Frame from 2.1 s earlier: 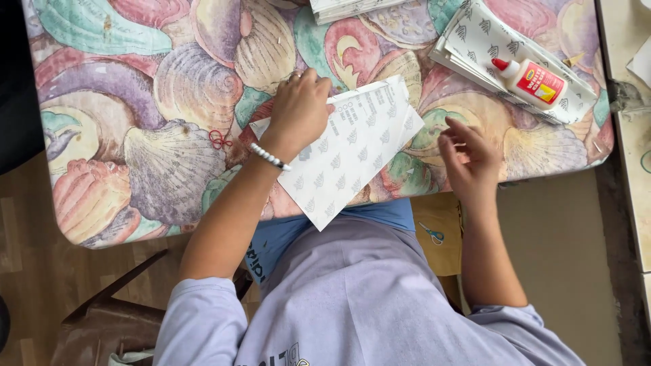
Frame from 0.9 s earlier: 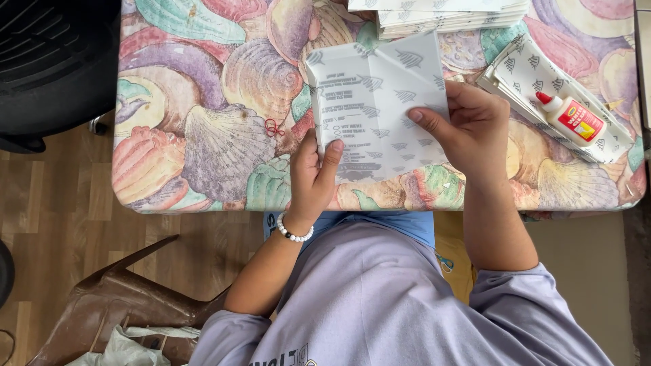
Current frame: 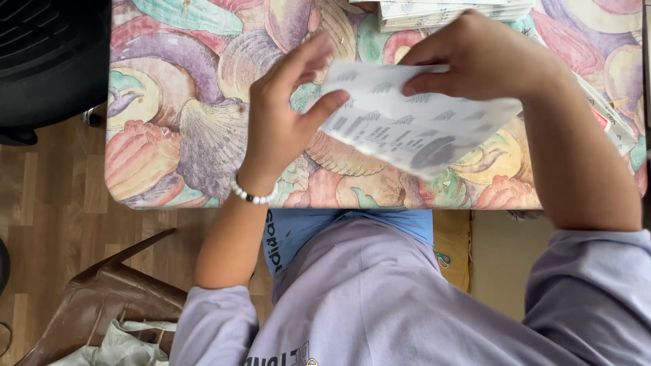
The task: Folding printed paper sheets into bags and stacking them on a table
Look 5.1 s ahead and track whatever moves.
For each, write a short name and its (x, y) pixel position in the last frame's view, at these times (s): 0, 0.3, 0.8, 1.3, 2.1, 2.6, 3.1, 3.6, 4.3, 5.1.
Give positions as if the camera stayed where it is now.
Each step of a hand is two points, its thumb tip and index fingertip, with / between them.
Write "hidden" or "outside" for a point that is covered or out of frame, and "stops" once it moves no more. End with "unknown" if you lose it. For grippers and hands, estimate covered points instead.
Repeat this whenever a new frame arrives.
printed paper sheet: (412, 120) (384, 121) (385, 114) (390, 120) (390, 122) (389, 120) (391, 117) (380, 122) (391, 122) (395, 118)
left hand: (347, 94)/(324, 34) (322, 93)/(327, 86) (317, 126)/(326, 120) (320, 154)/(323, 147) (315, 153)/(316, 151) (313, 152)/(315, 150) (309, 155)/(314, 154) (309, 154)/(311, 153) (319, 152)/(319, 147) (318, 155)/(334, 142)
right hand: (408, 88)/(402, 80) (360, 83)/(346, 54) (331, 188)/(332, 158) (336, 187)/(338, 163) (360, 148)/(359, 149) (366, 145)/(362, 150) (354, 148)/(347, 133) (407, 109)/(407, 94) (400, 149)/(398, 151) (447, 98)/(446, 82)

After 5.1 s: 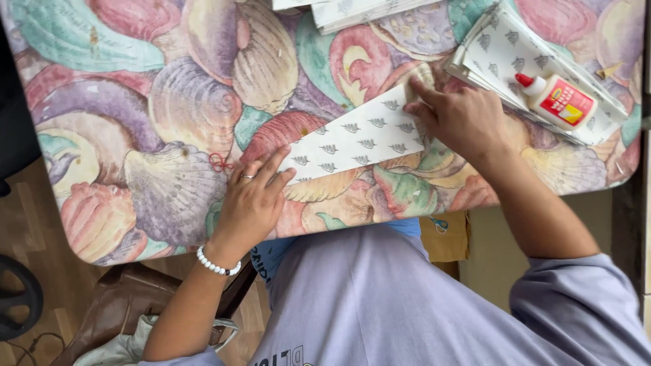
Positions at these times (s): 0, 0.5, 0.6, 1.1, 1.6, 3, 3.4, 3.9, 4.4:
printed paper sheet: (356, 137) (367, 141) (384, 139) (453, 149) (443, 146) (540, 92) (535, 93) (536, 107) (547, 115)
white glue bottle with red cap: (560, 101) (560, 101) (560, 101) (560, 101) (553, 99) (480, 162) stops
stack of folded paper bags: (534, 79) (534, 79) (534, 79) (534, 79) (534, 79) (546, 88) (536, 84) (532, 90) (542, 94)
left hand: (279, 191)/(293, 174) (322, 173)/(309, 163) (357, 176)/(335, 178) (390, 182)/(470, 121) (391, 166)/(446, 98) (482, 100)/(566, 28) (482, 107)/(546, 39) (481, 107)/(539, 47) (516, 124)/(569, 21)
right hand: (411, 105)/(410, 84) (401, 200)/(404, 179) (409, 204)/(435, 147) (469, 140)/(445, 108) (549, 123)/(576, 78) (546, 126)/(618, 65) (549, 121)/(601, 68) (591, 65)/(584, 56) (594, 71)/(584, 64)

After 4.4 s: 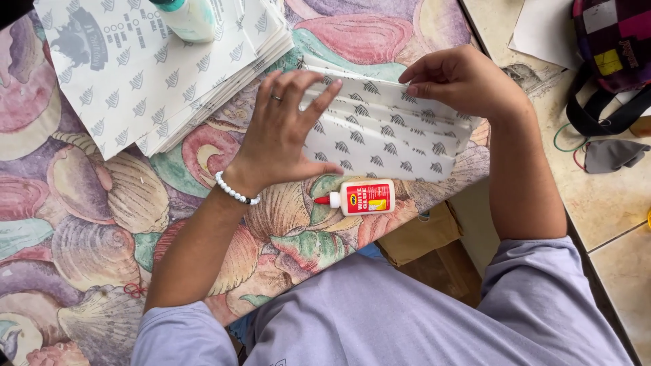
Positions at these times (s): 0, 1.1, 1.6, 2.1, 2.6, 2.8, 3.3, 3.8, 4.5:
printed paper sheet: (374, 155) (361, 164) (361, 164) (361, 164) (361, 164) (361, 164) (361, 164) (350, 158) (352, 171)
stack of folded paper bags: (384, 120) (368, 125) (369, 121) (377, 120) (374, 127) (372, 126) (375, 120) (364, 116) (363, 135)
left hand: (348, 176)/(337, 80) (326, 96)/(326, 92) (326, 47)/(328, 43) (356, 82)/(369, 53) (355, 86)/(346, 91) (351, 81)/(358, 65) (360, 61)/(352, 58) (302, 174)/(251, 109) (303, 165)/(287, 142)
right hand: (409, 92)/(402, 85) (386, 103)/(388, 103) (398, 84)/(393, 66) (397, 81)/(395, 67) (401, 83)/(403, 86) (395, 88)/(397, 85) (421, 92)/(416, 67) (375, 160)/(387, 97) (372, 151)/(371, 139)

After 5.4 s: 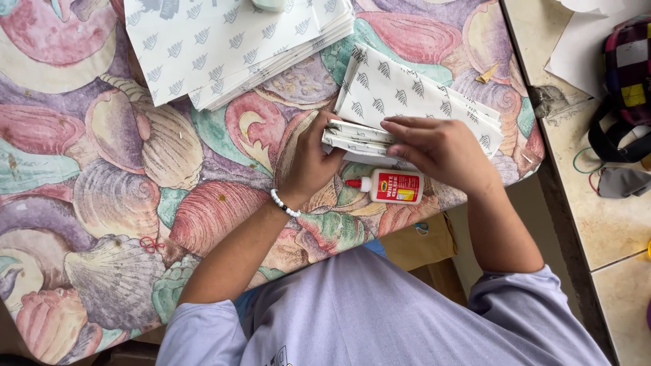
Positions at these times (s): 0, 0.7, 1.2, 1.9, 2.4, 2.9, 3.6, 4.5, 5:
stack of folded paper bags: (407, 120) (405, 124) (401, 126) (396, 119) (391, 76) (381, 72) (376, 78) (402, 116) (406, 121)
left hand: (354, 141)/(346, 128) (350, 143)/(345, 130) (349, 139)/(347, 133) (356, 137)/(335, 112) (369, 88)/(369, 71) (360, 69)/(368, 72) (344, 78)/(351, 78) (394, 142)/(383, 111) (373, 140)/(351, 142)
right hand: (386, 146)/(382, 133) (364, 144)/(365, 128) (364, 134)/(360, 119) (410, 124)/(404, 119) (431, 87)/(441, 37) (432, 109)/(446, 76) (419, 113)/(429, 104) (435, 116)/(422, 128) (455, 124)/(441, 130)

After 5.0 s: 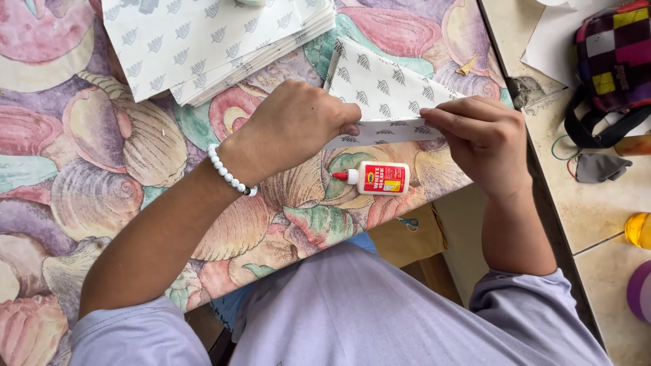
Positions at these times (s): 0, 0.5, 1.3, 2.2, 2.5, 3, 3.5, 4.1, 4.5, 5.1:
stack of folded paper bags: (389, 110) (393, 104) (405, 109) (371, 109) (362, 114) (363, 121) (366, 123) (383, 85) (438, 59) (488, 53)
left hand: (358, 130)/(336, 133) (346, 128)/(335, 127) (371, 144)/(415, 65) (351, 141)/(275, 56) (331, 133)/(296, 64) (330, 126)/(316, 112) (334, 134)/(318, 104) (349, 94)/(278, 14) (418, 115)/(383, 52) (442, 95)/(415, 84)
right hand: (436, 112)/(423, 118) (419, 123)/(411, 124) (406, 111)/(417, 67) (409, 114)/(399, 100) (369, 137)/(371, 84) (362, 130)/(358, 98) (332, 119)/(324, 103) (399, 98)/(428, 84) (423, 103)/(461, 82) (446, 113)/(441, 129)

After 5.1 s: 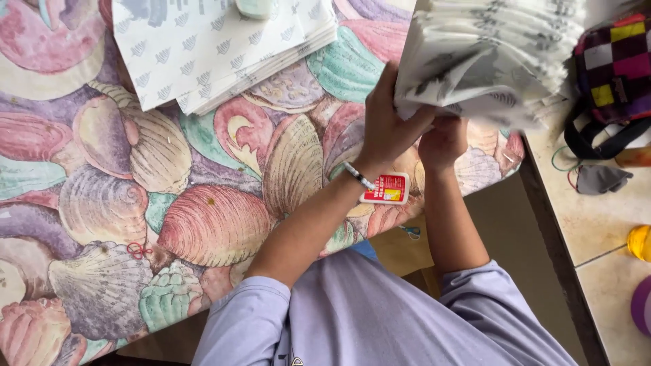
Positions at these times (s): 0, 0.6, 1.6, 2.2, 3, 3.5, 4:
stack of folded paper bags: (483, 63) (434, 38) outside outside outside stops
pale bottle with teal cap: (254, 8) (254, 8) (254, 8) (254, 8) (277, 8) (299, 9) (202, 14)
printed paper sheet: (199, 43) (199, 43) (199, 43) (199, 43) (199, 43) (218, 27) (189, 41)
left hand: (436, 104)/(409, 93) (402, 65)/(358, 40) (385, 1)/outside (192, 121)/(179, 89) (171, 117)/(131, 64) (173, 90)/(176, 87) (177, 82)/(170, 80)
right hand: (444, 120)/(439, 136) (444, 16)/(437, 13) outside outside outside (292, 39)/outside (192, 43)/outside

